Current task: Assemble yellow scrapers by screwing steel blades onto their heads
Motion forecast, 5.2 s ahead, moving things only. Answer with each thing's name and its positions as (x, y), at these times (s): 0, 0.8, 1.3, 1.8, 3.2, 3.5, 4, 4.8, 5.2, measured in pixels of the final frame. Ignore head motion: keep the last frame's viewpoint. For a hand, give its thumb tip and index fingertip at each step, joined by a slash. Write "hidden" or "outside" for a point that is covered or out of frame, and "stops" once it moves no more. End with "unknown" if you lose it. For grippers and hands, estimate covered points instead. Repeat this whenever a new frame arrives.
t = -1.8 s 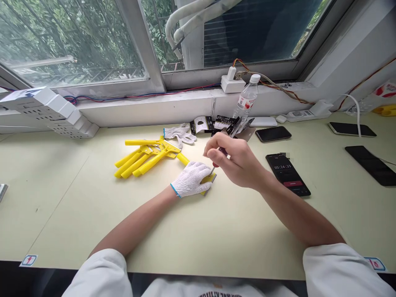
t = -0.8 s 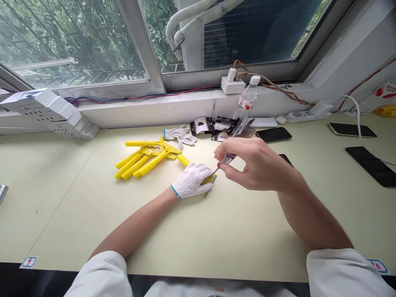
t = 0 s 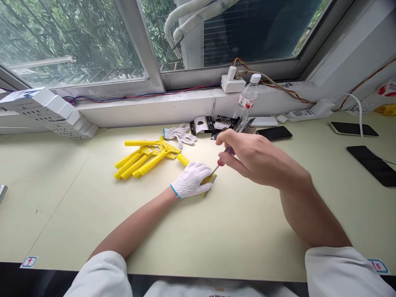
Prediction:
red and purple handled screwdriver: (221, 162) hidden hidden hidden (237, 148) (235, 145) (236, 144) (236, 142) (255, 176)
small screw: hidden hidden hidden hidden (228, 183) (223, 179) (225, 179) (227, 165) (229, 158)
left hand: (210, 183)/(210, 178) (210, 183)/(211, 176) (211, 182)/(209, 177) (211, 182)/(208, 177) (211, 182)/(210, 175) (210, 183)/(216, 176) (209, 188)/(228, 180) (210, 188)/(227, 181) (211, 187)/(222, 172)
right hand: (224, 153)/(219, 148) (219, 156)/(218, 153) (221, 164)/(220, 166) (228, 163)/(217, 159) (241, 121)/(237, 120) (239, 122)/(239, 121) (240, 122)/(238, 122) (243, 119)/(240, 119) (244, 154)/(244, 153)

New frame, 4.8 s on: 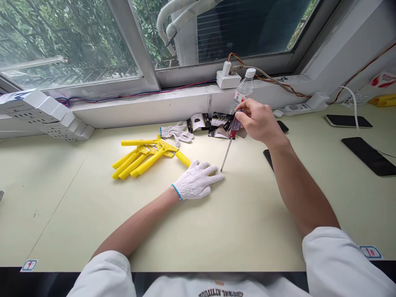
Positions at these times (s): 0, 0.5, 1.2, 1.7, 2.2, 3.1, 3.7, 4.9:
red and purple handled screwdriver: (231, 138) (252, 170) (247, 160) (247, 160) (247, 160) (233, 152) (217, 142) hidden
yellow scraper: (187, 163) (187, 163) (190, 172) (187, 169) (191, 171) (192, 164) stops
left hand: (208, 185)/(225, 177) (210, 184)/(220, 169) (187, 176)/(192, 173) (186, 173)/(189, 169) (189, 174)/(194, 170) (192, 169)/(203, 162) (201, 175)/(207, 169) (201, 175)/(207, 169)
right hand: (239, 114)/(236, 115) (242, 150)/(242, 150) (224, 176)/(223, 176) (211, 174)/(210, 178) (229, 143)/(229, 145) unknown

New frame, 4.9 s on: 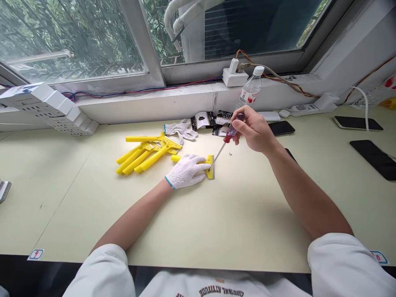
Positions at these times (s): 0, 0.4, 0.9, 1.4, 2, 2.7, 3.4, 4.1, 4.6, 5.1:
red and purple handled screwdriver: hidden hidden hidden hidden hidden (231, 155) (227, 157) (223, 155) (219, 159) (216, 158)
right hand: (231, 122)/(233, 122) (231, 122)/(233, 122) (231, 122)/(233, 122) (230, 133)/(231, 130) (226, 144)/(229, 149) (235, 147)/(236, 155) (227, 154)/(226, 154) (223, 147)/(224, 151) (221, 156)/(218, 150) (225, 153)/(219, 145)

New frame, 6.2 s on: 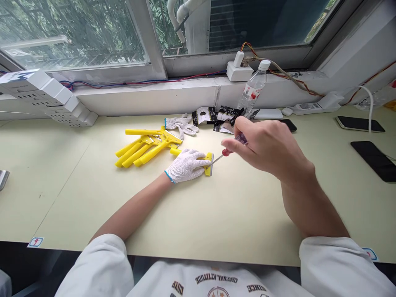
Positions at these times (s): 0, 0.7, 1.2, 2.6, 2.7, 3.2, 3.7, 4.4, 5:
red and purple handled screwdriver: (226, 153) (224, 153) (221, 156) (233, 148) (236, 146) (227, 148) (227, 148) (242, 138) (252, 130)
small screw: hidden hidden hidden hidden hidden hidden hidden (215, 161) (226, 155)
right hand: (223, 144)/(235, 142) (230, 148)/(226, 143) (226, 154)/(223, 148) (241, 131)/(242, 136) (244, 127)/(244, 133) (233, 132)/(232, 136) (232, 131)/(231, 135) (249, 119)/(254, 125) (263, 109)/(268, 114)

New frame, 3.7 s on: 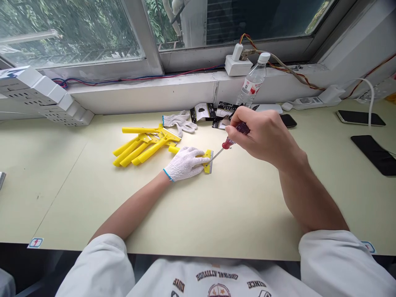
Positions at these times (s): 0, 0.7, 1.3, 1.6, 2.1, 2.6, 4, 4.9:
red and purple handled screwdriver: (226, 144) (241, 134) (252, 125) (254, 124) (269, 134) (251, 157) (254, 159) (254, 159)
yellow scraper: (194, 156) (194, 156) (194, 157) (188, 155) (188, 155) (188, 155) (185, 151) (184, 155)
yellow clamp plate: hidden hidden hidden hidden hidden hidden (210, 164) (234, 138)
steel blade: hidden hidden hidden hidden hidden hidden (212, 168) (238, 140)
small screw: hidden (214, 159) (225, 152) (227, 149) hidden hidden hidden (230, 150)
left hand: (202, 165)/(209, 161) (202, 165)/(209, 161) (204, 168)/(213, 159) (223, 170)/(227, 156) (227, 166)/(232, 153) (221, 161)/(228, 150) (190, 151)/(186, 149) (211, 162)/(214, 164)
right hand: (232, 127)/(230, 132) (249, 114)/(254, 120) (263, 104)/(268, 110) (263, 104)/(269, 110) (269, 115)/(278, 119) (245, 144)/(249, 141) (217, 163)/(211, 162) (240, 142)/(246, 136)

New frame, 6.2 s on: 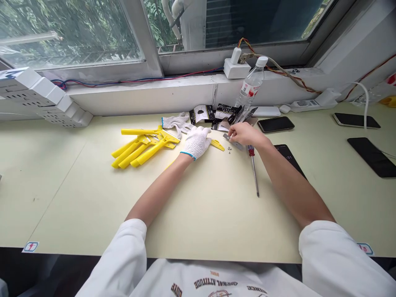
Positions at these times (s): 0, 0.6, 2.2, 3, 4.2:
red and purple handled screwdriver: (252, 161) (252, 161) (253, 160) (238, 135) (237, 143)
steel blade: (228, 139) (220, 147) (219, 151) stops
left hand: (208, 138)/(209, 133) (212, 153)/(213, 151) unknown
right hand: (232, 141)/(229, 138) (220, 140)/(216, 136) (243, 150)/(245, 145) (232, 122)/(239, 116) (228, 131)/(243, 126)

